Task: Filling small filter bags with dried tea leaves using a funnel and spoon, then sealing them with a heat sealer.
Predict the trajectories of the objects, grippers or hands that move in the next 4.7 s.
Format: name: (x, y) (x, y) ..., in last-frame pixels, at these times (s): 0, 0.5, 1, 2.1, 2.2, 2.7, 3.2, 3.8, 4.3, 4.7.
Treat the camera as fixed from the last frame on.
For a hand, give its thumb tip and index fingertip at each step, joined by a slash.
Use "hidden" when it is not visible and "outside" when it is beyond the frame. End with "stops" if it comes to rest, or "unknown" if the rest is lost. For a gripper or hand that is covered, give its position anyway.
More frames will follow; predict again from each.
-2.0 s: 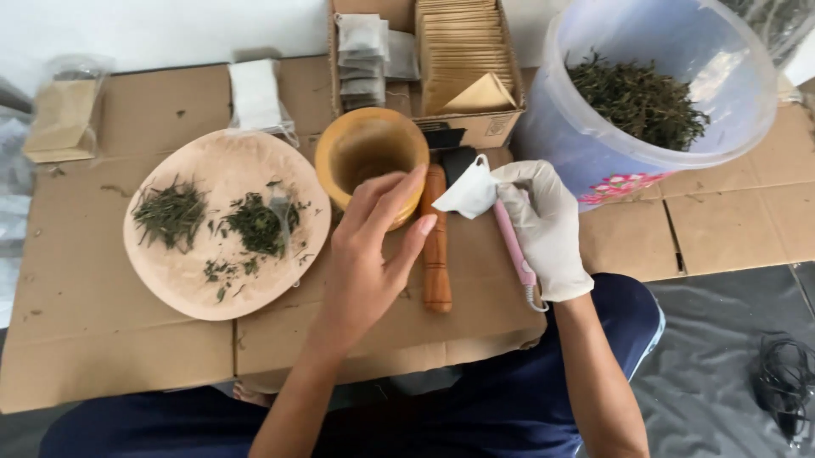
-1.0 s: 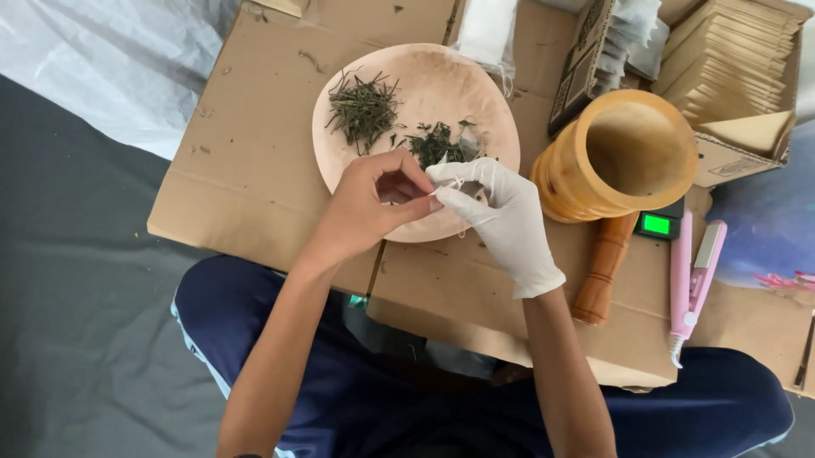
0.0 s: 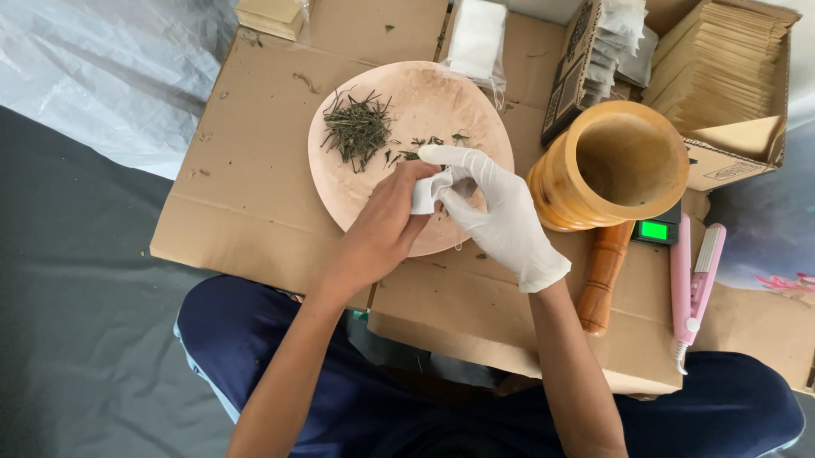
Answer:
white filter bag with tea: (429, 192) (408, 174) (415, 177) (410, 185) (410, 183) (413, 182) (413, 165) (424, 170) (417, 173) (419, 180)
clear plastic spoon: (464, 172) (464, 172) (465, 175) (471, 211) (470, 217) (474, 214) (464, 223) (478, 212) (486, 209) (490, 193)
left hand: (427, 209)/(434, 175) (422, 185)/(406, 160) (424, 194)/(420, 166) (412, 203)/(411, 175) (414, 200)/(411, 174) (414, 198)/(411, 173) (418, 177)/(418, 148) (424, 183)/(427, 162) (422, 190)/(416, 163) (419, 197)/(419, 168)
right hand: (436, 188)/(431, 160) (472, 258)/(456, 217) (468, 227)/(463, 218) (530, 235)/(527, 223) (538, 240)/(534, 231) (523, 238)/(526, 230) (517, 241)/(516, 236) (521, 236)/(521, 225) (555, 247)/(553, 241) (556, 231)/(544, 232)

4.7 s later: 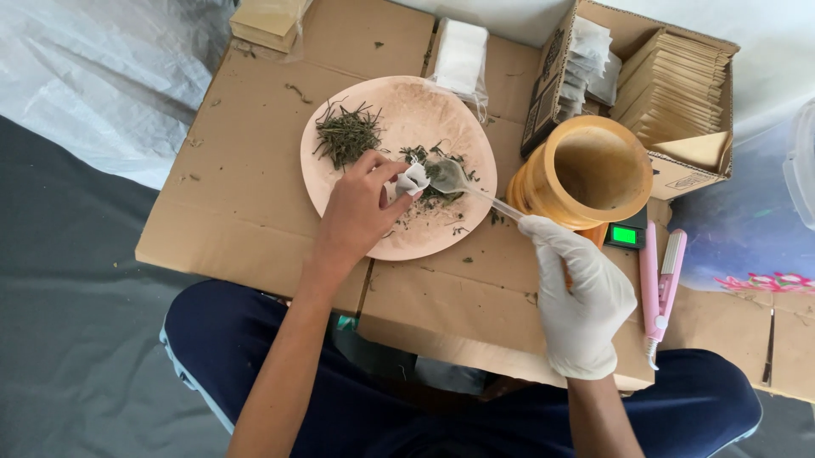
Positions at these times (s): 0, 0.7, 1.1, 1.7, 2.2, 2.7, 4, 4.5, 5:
white filter bag with tea: (409, 182) (409, 178) (409, 182) (409, 168) (409, 163) (409, 171) (412, 181) (398, 166) (409, 178)
clear plastic spoon: (478, 192) (464, 203) (470, 197) (465, 213) (462, 206) (478, 184) (473, 193) (471, 195) (447, 213)
left hand: (409, 198)/(409, 171) (409, 199)/(406, 174) (405, 202)/(405, 176) (410, 181)/(409, 165) (416, 179)/(410, 161) (412, 189)/(410, 163) (403, 189)/(406, 177) (395, 180)/(391, 162) (406, 171)/(420, 178)
right hand: (540, 225)/(529, 225) (531, 232)/(517, 222) (531, 239)/(523, 222) (512, 232)/(509, 224) (519, 232)/(516, 221) (539, 216)/(534, 214) (546, 209)/(535, 207) (534, 216)/(528, 210) (484, 250)/(477, 235)

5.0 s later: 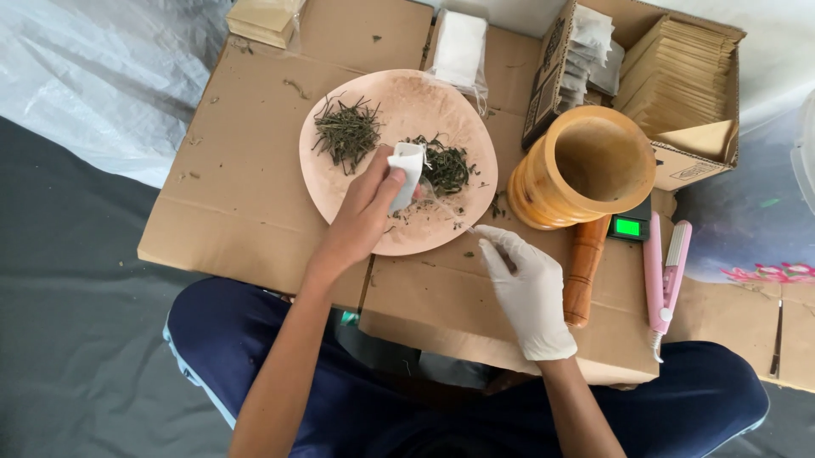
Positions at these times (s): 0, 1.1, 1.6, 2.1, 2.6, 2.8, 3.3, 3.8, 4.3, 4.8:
white filter bag with tea: (405, 174) (419, 217) (427, 204) (426, 193) (444, 201) (451, 206) (471, 223) (485, 231) (609, 285) (709, 229)
left hand: (401, 168)/(417, 174) (451, 223)/(455, 184) (455, 230)/(446, 181) (443, 205)/(434, 201) (435, 194)/(450, 190) (443, 198)/(459, 193) (467, 215)/(466, 207) (498, 241)/(491, 229) (622, 296)/(602, 285) (689, 248)/(700, 216)
right hand: (483, 245)/(476, 231) (429, 232)/(418, 210) (431, 215)/(418, 200) (446, 200)/(450, 186) (465, 201)/(464, 190) (470, 208)/(471, 194) (478, 215)/(480, 205) (501, 233)/(508, 223) (626, 280)/(618, 263) (720, 218)/(736, 194)

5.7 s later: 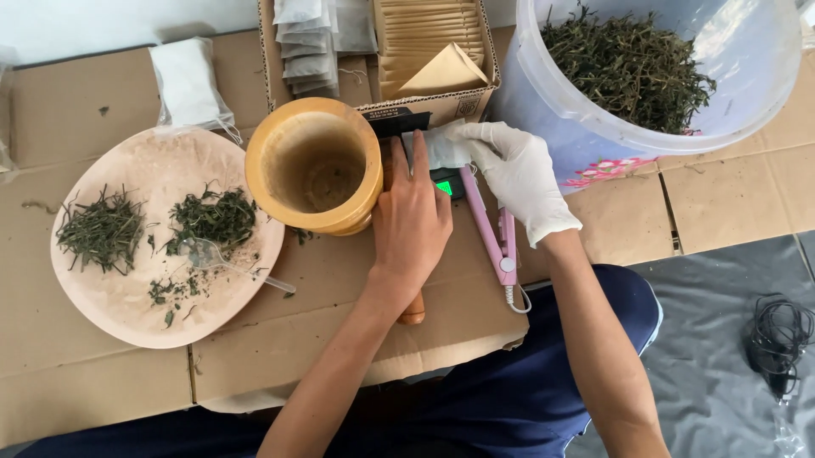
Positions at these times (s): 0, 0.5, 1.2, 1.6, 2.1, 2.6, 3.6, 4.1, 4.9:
white filter bag with tea: (443, 146) (442, 147) (442, 147) (442, 147) (442, 147) (442, 147) (443, 148) (361, 272) (252, 320)
left hand: (426, 194)/(416, 138) (405, 231)/(445, 209) (429, 225)/(433, 170) (434, 222)/(432, 168) (438, 226)/(435, 171) (446, 228)/(438, 174) (455, 236)/(444, 181) (414, 279)/(385, 224) (283, 291)/(260, 254)
right hand: (470, 148)/(456, 131) (514, 159)/(480, 132) (511, 168)/(483, 138) (502, 166)/(478, 137) (480, 170)/(481, 122) (468, 174)/(473, 139) (473, 155)/(476, 116) (422, 247)/(397, 240) (364, 267)/(355, 221)

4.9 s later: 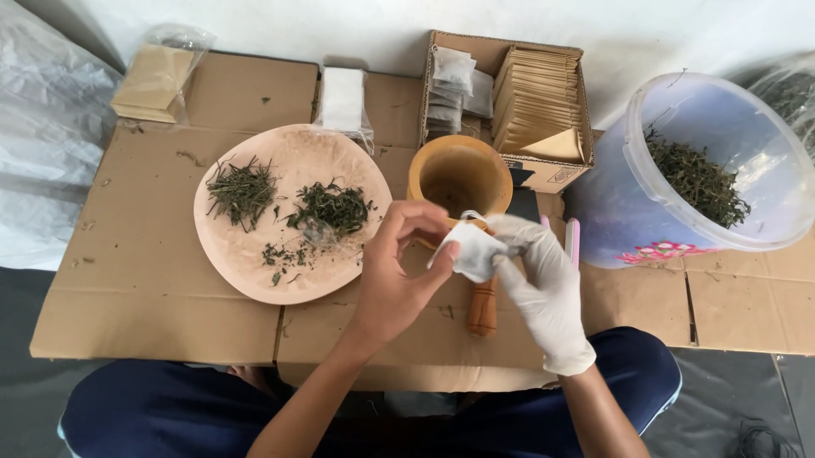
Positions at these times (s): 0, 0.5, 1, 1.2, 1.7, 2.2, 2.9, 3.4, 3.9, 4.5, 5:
white filter bag with tea: (471, 251) (484, 241) (515, 144) (515, 118) (510, 63) (472, 56) (461, 65) stops
left hand: (459, 247)/(447, 217) (486, 248)/(471, 238) (508, 143)/(487, 147) (514, 129)/(493, 127) (494, 67)/(508, 48) (465, 41)/(457, 41) (455, 58)/(448, 51) (461, 60)/(447, 74) (451, 45)/(446, 41) (461, 98)/(455, 89) (395, 151)/(392, 147)
right hand: (491, 255)/(493, 219) (505, 221)/(514, 169) (560, 197)/(563, 165) (553, 158)/(537, 129) (523, 68)/(528, 52) (489, 50)/(497, 42) (480, 73)/(475, 60) (483, 72)/(474, 58) (496, 57)/(488, 44) (497, 83)/(487, 61) (407, 164)/(397, 134)

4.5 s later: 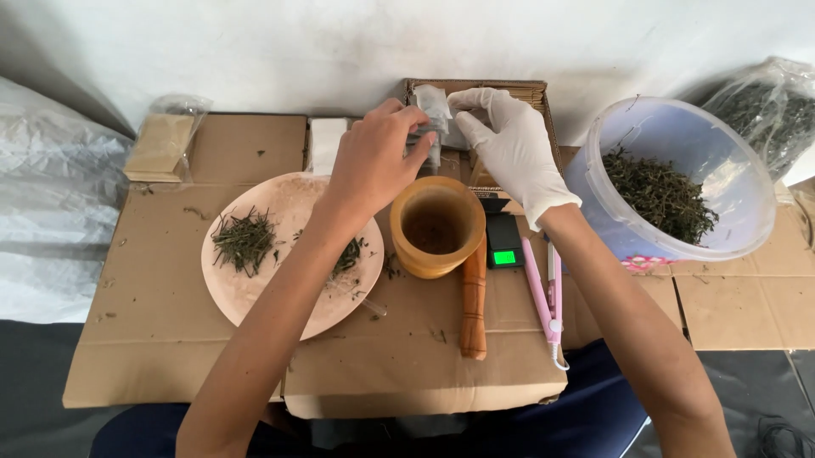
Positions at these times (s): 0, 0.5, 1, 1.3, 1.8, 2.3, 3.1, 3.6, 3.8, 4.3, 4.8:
plastic pack of white filter bags: (327, 144) (327, 144) (327, 144) (327, 144) (323, 130) (328, 125) (342, 137) (341, 140) (341, 140) (343, 142) (347, 134)
left hand: (428, 136)/(423, 127) (369, 193)/(366, 187) (304, 199)/(301, 195) (311, 190)/(310, 180) (309, 172)/(314, 159) (312, 158)/(317, 152) (333, 159)/(330, 161) (332, 169)/(334, 161) (333, 169)/(333, 165) (323, 161)/(323, 159) (315, 158)/(315, 155)
right hand: (459, 120)/(449, 101) (379, 206)/(368, 180) (311, 212)/(283, 190) (337, 198)/(328, 174) (347, 188)/(328, 149) (333, 179)/(320, 146) (337, 175)/(340, 148) (333, 176)/(343, 166) (334, 180)/(344, 171) (348, 169)/(350, 163) (349, 170)/(352, 144)

